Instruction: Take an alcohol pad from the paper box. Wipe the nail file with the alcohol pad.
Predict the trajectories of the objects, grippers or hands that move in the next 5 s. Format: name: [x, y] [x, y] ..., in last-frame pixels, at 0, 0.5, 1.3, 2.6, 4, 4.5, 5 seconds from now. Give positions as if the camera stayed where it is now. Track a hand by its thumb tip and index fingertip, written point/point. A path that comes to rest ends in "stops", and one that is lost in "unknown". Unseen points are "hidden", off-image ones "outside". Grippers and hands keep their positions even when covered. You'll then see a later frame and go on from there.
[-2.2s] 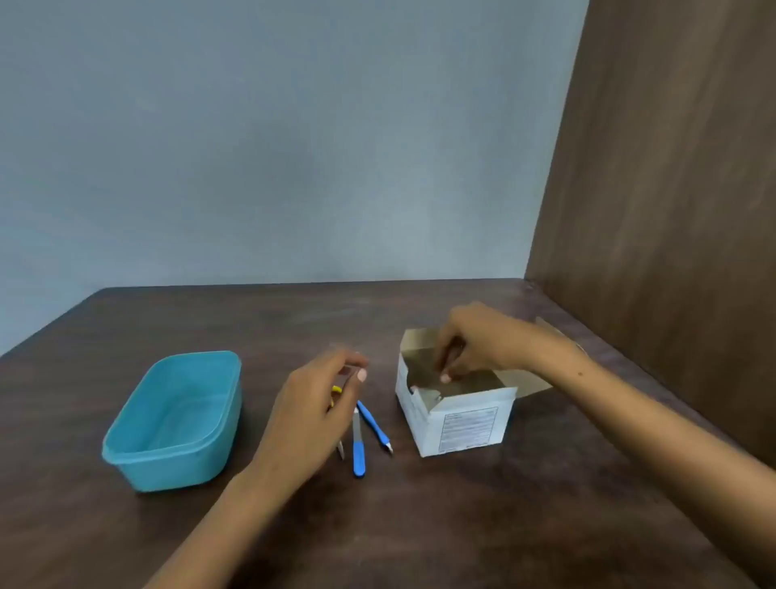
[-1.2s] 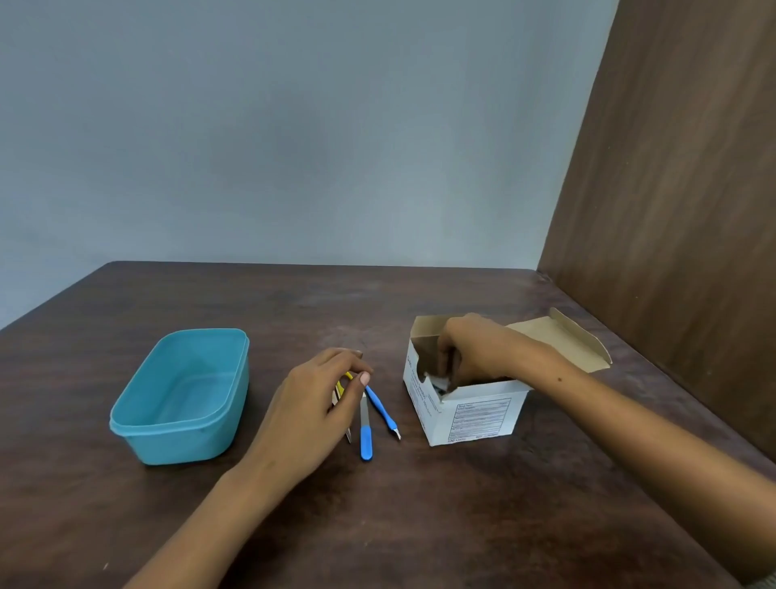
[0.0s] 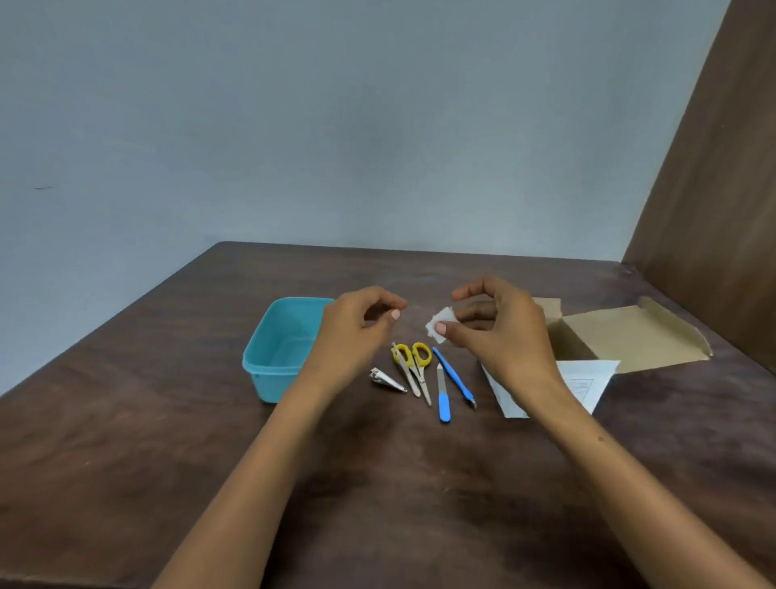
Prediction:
small white alcohol pad: [440, 324] [445, 348] [460, 347] [482, 308] [434, 326] [442, 330] [432, 327]
nail file with blue handle: [443, 395] [443, 395] [443, 395] [451, 337] [449, 315] [448, 321] [447, 327]
left hand: [398, 307]/[408, 302] [383, 359]/[410, 341] [471, 401]/[437, 390] [435, 348]/[437, 342] [436, 338]/[427, 322] [438, 337]/[433, 324] [436, 339]/[422, 314]
right hand: [436, 325]/[452, 300] [444, 342]/[446, 337] [461, 340]/[461, 341] [490, 307]/[485, 301] [440, 337]/[456, 327] [450, 335]/[459, 319] [443, 333]/[451, 324]

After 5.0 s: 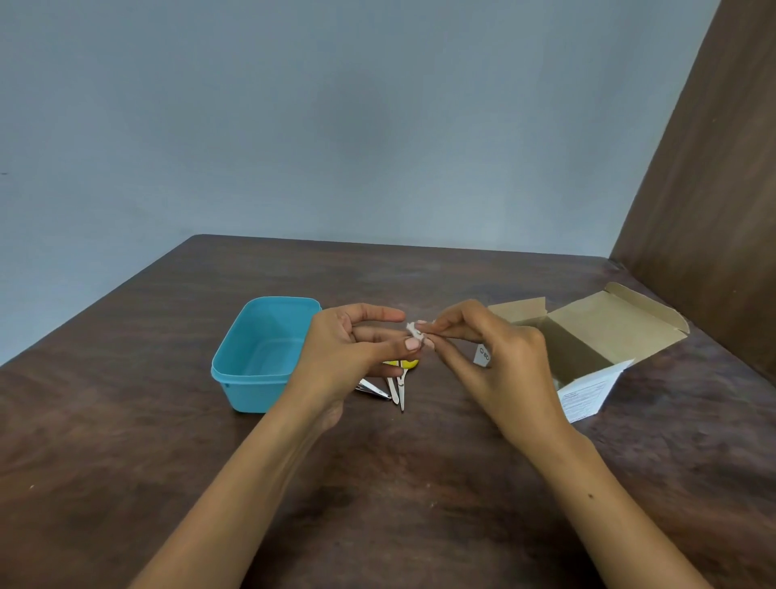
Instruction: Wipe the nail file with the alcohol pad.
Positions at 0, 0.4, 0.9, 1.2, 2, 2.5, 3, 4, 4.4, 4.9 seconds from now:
small white alcohol pad: [416, 332] [427, 324] [422, 324] [429, 320] [426, 321] [440, 315] [449, 315] [440, 316] [478, 305] [485, 296]
nail file with blue handle: [432, 331] [431, 337] [445, 318] [433, 335] [430, 335] [437, 328] [441, 330] [438, 329] [444, 334] [440, 325]
left hand: [421, 344]/[406, 317] [425, 343]/[420, 322] [422, 338]/[421, 318] [426, 341]/[416, 327] [425, 344]/[401, 332] [418, 340]/[387, 333] [421, 343]/[386, 335] [418, 341]/[368, 333] [421, 348]/[379, 338] [416, 341]/[423, 332]
right hand: [428, 337]/[437, 328] [437, 330]/[452, 322] [430, 331]/[451, 327] [438, 326]/[461, 326] [438, 323]/[459, 326] [452, 320]/[470, 323] [463, 317]/[479, 323] [455, 322]/[472, 330] [495, 306]/[507, 311] [494, 299]/[491, 292]

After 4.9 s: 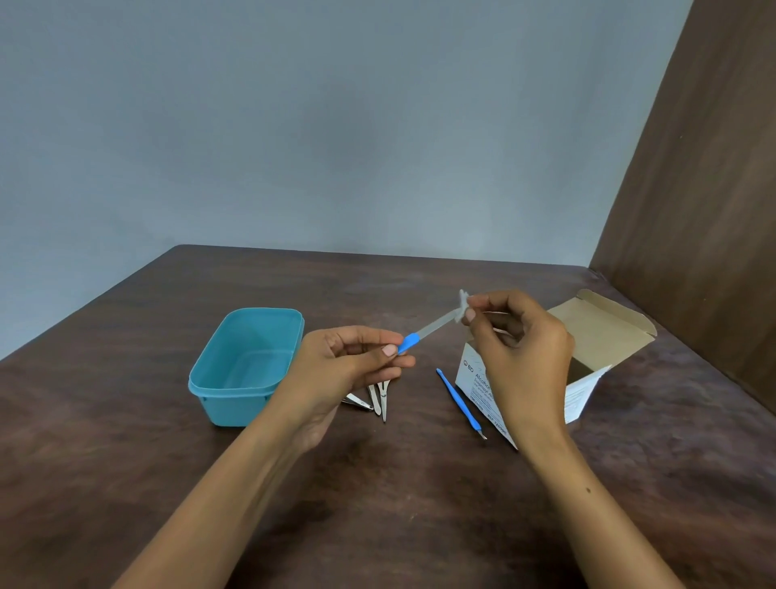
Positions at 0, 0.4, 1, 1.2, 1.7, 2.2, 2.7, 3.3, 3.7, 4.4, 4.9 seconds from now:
small white alcohol pad: [463, 306] [439, 319] [409, 326] [407, 326] [422, 325] [429, 321] [442, 310] [419, 320] [454, 304] [467, 296] [397, 332]
nail file with blue handle: [420, 335] [418, 344] [398, 331] [398, 333] [417, 335] [417, 333] [413, 328] [415, 330] [413, 327] [413, 324] [413, 320]
left hand: [396, 352]/[403, 343] [406, 341]/[411, 340] [398, 334]/[393, 341] [397, 329]/[399, 337] [402, 339]/[407, 343] [399, 338]/[404, 338] [393, 333]/[398, 336] stops
right hand: [473, 309]/[469, 302] [450, 322]/[444, 310] [413, 341]/[407, 329] [415, 342]/[406, 325] [430, 337]/[419, 323] [441, 325]/[436, 312] [452, 312]/[450, 310] [430, 328]/[424, 317] [465, 312]/[458, 300] [478, 303]/[471, 293] [402, 341]/[395, 331]

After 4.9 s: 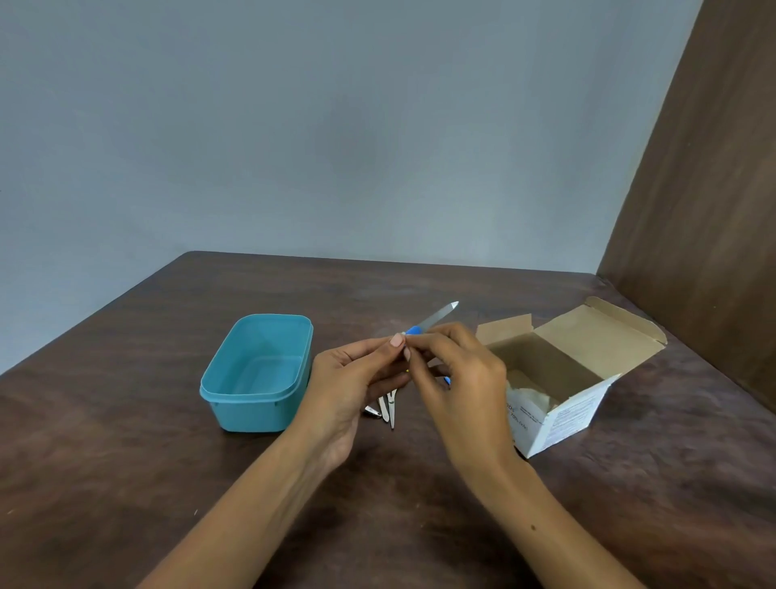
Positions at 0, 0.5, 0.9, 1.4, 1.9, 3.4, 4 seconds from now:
small white alcohol pad: [406, 339] [420, 328] [429, 323] [411, 333] [430, 325] [422, 340] [411, 347]
nail file with blue handle: [422, 327] [423, 333] [428, 329] [422, 326] [438, 328] [415, 361] [410, 356]
left hand: [403, 337]/[415, 338] [412, 341]/[426, 338] [413, 342]/[424, 339] [411, 341]/[424, 342] [414, 336]/[423, 347] [422, 362]/[424, 365] [422, 360]/[424, 355]
right hand: [411, 348]/[405, 338] [428, 337]/[423, 329] [433, 333]/[429, 323] [421, 345]/[412, 326] [434, 328]/[432, 324] [424, 345]/[420, 341] [423, 347]/[411, 343]

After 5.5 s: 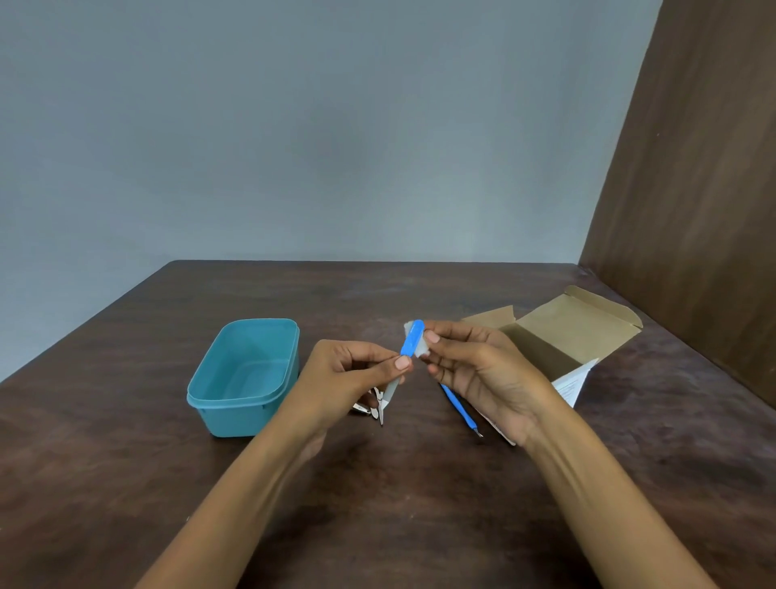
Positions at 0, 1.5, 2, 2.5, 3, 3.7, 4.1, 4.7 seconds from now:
small white alcohol pad: [418, 342] [400, 349] [385, 366] [382, 400] [394, 350] [387, 376] [401, 367] [361, 359]
nail file with blue handle: [405, 358] [394, 364] [390, 367] [376, 346] [388, 331] [382, 333] [361, 304] [258, 358]
left hand: [410, 360]/[413, 367] [404, 358]/[407, 360] [392, 338]/[405, 363] [378, 334]/[387, 346] [387, 327]/[405, 325] [382, 326]/[396, 326] [360, 297]/[371, 296] [268, 340]/[261, 353]
right hand: [421, 338]/[415, 330] [413, 342]/[400, 339] [399, 361]/[383, 360] [392, 393]/[376, 400] [398, 349]/[393, 338] [393, 377]/[387, 366] [412, 371]/[395, 363] [367, 359]/[361, 354]

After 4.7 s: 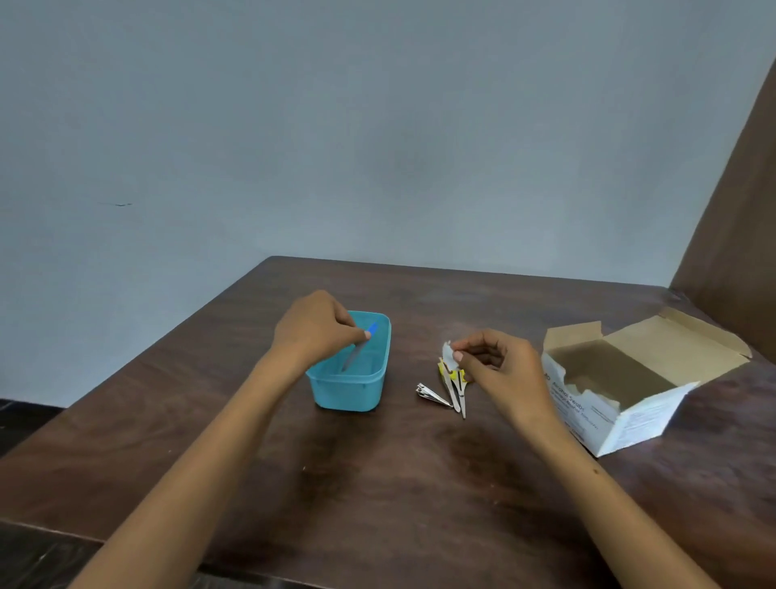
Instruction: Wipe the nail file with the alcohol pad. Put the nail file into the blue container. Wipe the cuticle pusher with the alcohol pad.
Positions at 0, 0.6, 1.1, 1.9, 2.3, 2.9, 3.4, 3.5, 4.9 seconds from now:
small white alcohol pad: [450, 356] [478, 341] [492, 352] [489, 358] [498, 342] [487, 345] [478, 341] [479, 342] [505, 329]
nail file with blue handle: [361, 344] hidden hidden [378, 365] stops
slim metal tweezers: [450, 387] [450, 387] [460, 393] [468, 351] [481, 351] [482, 342] [481, 337] [481, 340] [496, 338]
left hand: [370, 330]/[362, 341] [424, 326]/[421, 328] [457, 367]/[463, 368] [463, 371]/[457, 361] [480, 369]/[477, 359] [479, 362]/[479, 344] [476, 359]/[478, 341] [478, 361]/[478, 342] [476, 354]/[490, 340]
right hand: [455, 356]/[452, 351] [488, 340]/[481, 336] [502, 351]/[495, 349] [494, 364]/[493, 350] [496, 354]/[503, 348] [490, 350]/[483, 344] [483, 355]/[481, 340] [482, 351]/[479, 342] [502, 337]/[502, 328]

